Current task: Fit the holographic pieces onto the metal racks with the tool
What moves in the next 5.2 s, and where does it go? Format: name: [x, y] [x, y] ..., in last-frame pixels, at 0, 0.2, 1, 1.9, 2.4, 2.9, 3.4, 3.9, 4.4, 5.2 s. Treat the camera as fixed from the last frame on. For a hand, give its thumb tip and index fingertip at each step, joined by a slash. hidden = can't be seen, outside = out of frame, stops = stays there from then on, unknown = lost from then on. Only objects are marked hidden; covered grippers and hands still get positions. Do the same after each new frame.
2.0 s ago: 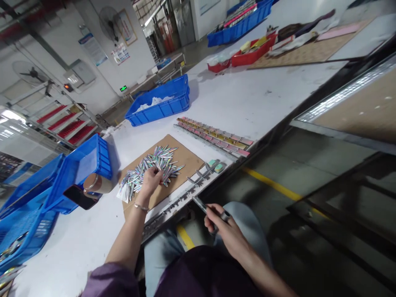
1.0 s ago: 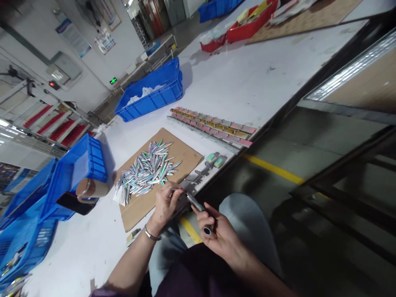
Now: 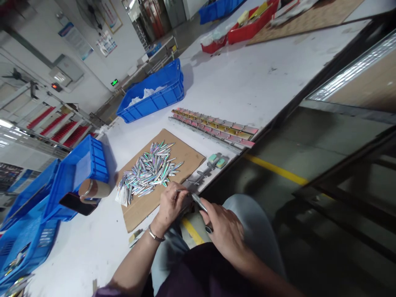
metal T-handle tool: [202, 208] [199, 208] [205, 208] [197, 218] [193, 216] [194, 216] [194, 216] [197, 216] [196, 216] [195, 225]
holographic piece: [184, 189] [182, 188] [183, 189] [192, 180] stops
holographic piece: hidden hidden hidden [159, 181] [165, 195] [173, 198] [173, 197] [173, 197] [173, 197] [181, 193]
left hand: [185, 192]/[186, 193] [184, 191]/[186, 193] [186, 193]/[188, 193] [157, 177]/[161, 173] [171, 196]/[172, 195] [178, 200]/[179, 200] stops
right hand: [203, 211]/[198, 201] [206, 198]/[196, 210] [204, 200]/[200, 205] [199, 217]/[199, 219] [198, 214]/[193, 216] [195, 211]/[190, 211] [199, 221]/[192, 211] [196, 214]/[191, 212] [194, 212]/[194, 216] [196, 220]/[199, 225]

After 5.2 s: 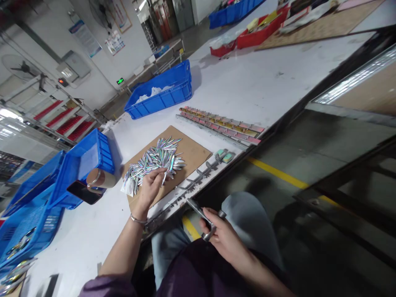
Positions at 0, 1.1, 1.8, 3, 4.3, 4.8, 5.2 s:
metal T-handle tool: [200, 214] [194, 213] [192, 214] [186, 224] [183, 221] [181, 223] [183, 216]
holographic piece: hidden hidden hidden [150, 187] [163, 203] stops
right hand: [202, 208]/[205, 214] [192, 215]/[190, 208] [192, 210]/[187, 216] [188, 221]/[192, 226] [186, 227]/[183, 218] [185, 218]/[180, 225] [185, 223]/[183, 215]

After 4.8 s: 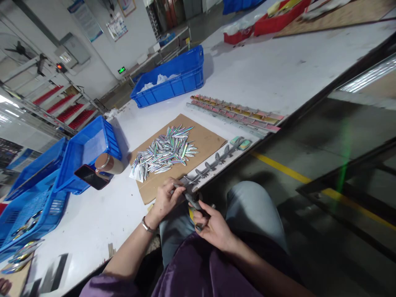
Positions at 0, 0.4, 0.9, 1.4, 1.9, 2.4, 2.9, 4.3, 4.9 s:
metal T-handle tool: [194, 205] [194, 200] [199, 201] [196, 210] [188, 208] [191, 214] [191, 212] [194, 213] [181, 220]
holographic piece: hidden hidden [177, 160] [161, 177] [168, 187] [172, 192] stops
left hand: [184, 188]/[184, 188] [185, 188]/[186, 189] [171, 165]/[175, 165] [166, 180]/[167, 180] [172, 191]/[173, 192] [176, 193]/[177, 195] [176, 194]/[178, 195] [158, 177]/[162, 173] [154, 194]/[155, 194]
right hand: [199, 200]/[192, 208] [198, 206]/[194, 199] [197, 204]/[196, 199] [199, 205]/[201, 211] [191, 214]/[187, 205] [194, 208]/[189, 210] [193, 206]/[188, 210] [190, 213]/[191, 213] [183, 213]/[182, 218]

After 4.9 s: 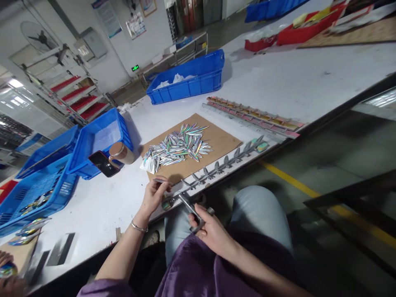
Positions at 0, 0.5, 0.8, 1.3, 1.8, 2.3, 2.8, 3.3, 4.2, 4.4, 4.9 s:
metal T-handle tool: [191, 210] [190, 207] [194, 208] [190, 208] [190, 205] [192, 205] [193, 212] [181, 214] [185, 212] [187, 211] [181, 210]
holographic piece: [161, 181] [173, 187] [176, 187] stops
holographic piece: hidden hidden hidden hidden hidden [179, 158] [163, 176] [149, 186] [166, 194] stops
left hand: [168, 182]/[167, 183] [179, 191]/[178, 192] [181, 191]/[180, 193] [180, 191]/[180, 192] [180, 191]/[180, 193] [173, 162]/[175, 164] [163, 171]/[166, 168] [154, 188]/[157, 182] [172, 198]/[171, 199] stops
right hand: [194, 204]/[192, 210] [192, 212]/[190, 205] [198, 200]/[192, 206] [195, 201]/[188, 214] [193, 211]/[191, 207] [192, 205]/[191, 207] [193, 209]/[194, 213] [180, 218]/[180, 215] [187, 208]/[184, 215] [186, 212]/[185, 213] [186, 218]/[184, 215]

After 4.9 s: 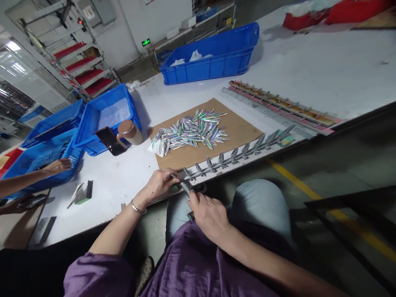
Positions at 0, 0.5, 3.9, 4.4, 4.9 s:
metal T-handle tool: [189, 193] [190, 193] [320, 173] [294, 93] [286, 93]
yellow metal rack: [283, 101] [283, 101] [283, 101] [261, 89] [243, 89]
left hand: [181, 180]/[179, 181] [180, 180]/[179, 180] [194, 172]/[192, 166] unknown
right hand: [193, 200]/[191, 198] [194, 199]/[192, 196] [315, 168]/[301, 161] [282, 108]/[282, 99] [283, 108]/[277, 97]

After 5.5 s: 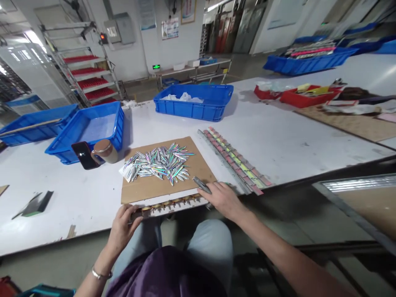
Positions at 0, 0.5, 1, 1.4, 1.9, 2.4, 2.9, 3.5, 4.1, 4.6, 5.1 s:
metal T-handle tool: [202, 186] [209, 193] [211, 236] [217, 237] [222, 209] [229, 202] [225, 202] [229, 205] [234, 203] [228, 206] [228, 227]
yellow metal rack: [175, 203] [180, 200] [188, 196] stops
holographic piece: hidden hidden hidden [177, 165] [199, 169] [207, 174] [210, 176] [217, 179] stops
left hand: [140, 217]/[139, 209] [136, 210]/[138, 205] [176, 175]/[174, 175] [178, 170]/[178, 166] [212, 172]/[208, 172] [213, 168]/[208, 173] [218, 178]/[216, 179] [224, 182]/[221, 185] [225, 183]/[222, 186] [225, 188]/[221, 189] [186, 173]/[188, 175]
right hand: [208, 193]/[197, 191] [213, 204]/[200, 191] [203, 232]/[201, 227] [211, 232]/[210, 222] [223, 206]/[217, 205] [231, 201]/[225, 201] [226, 206]/[225, 199] [236, 200]/[226, 202] [234, 201]/[226, 200] [233, 202]/[227, 208] [232, 225]/[229, 227]

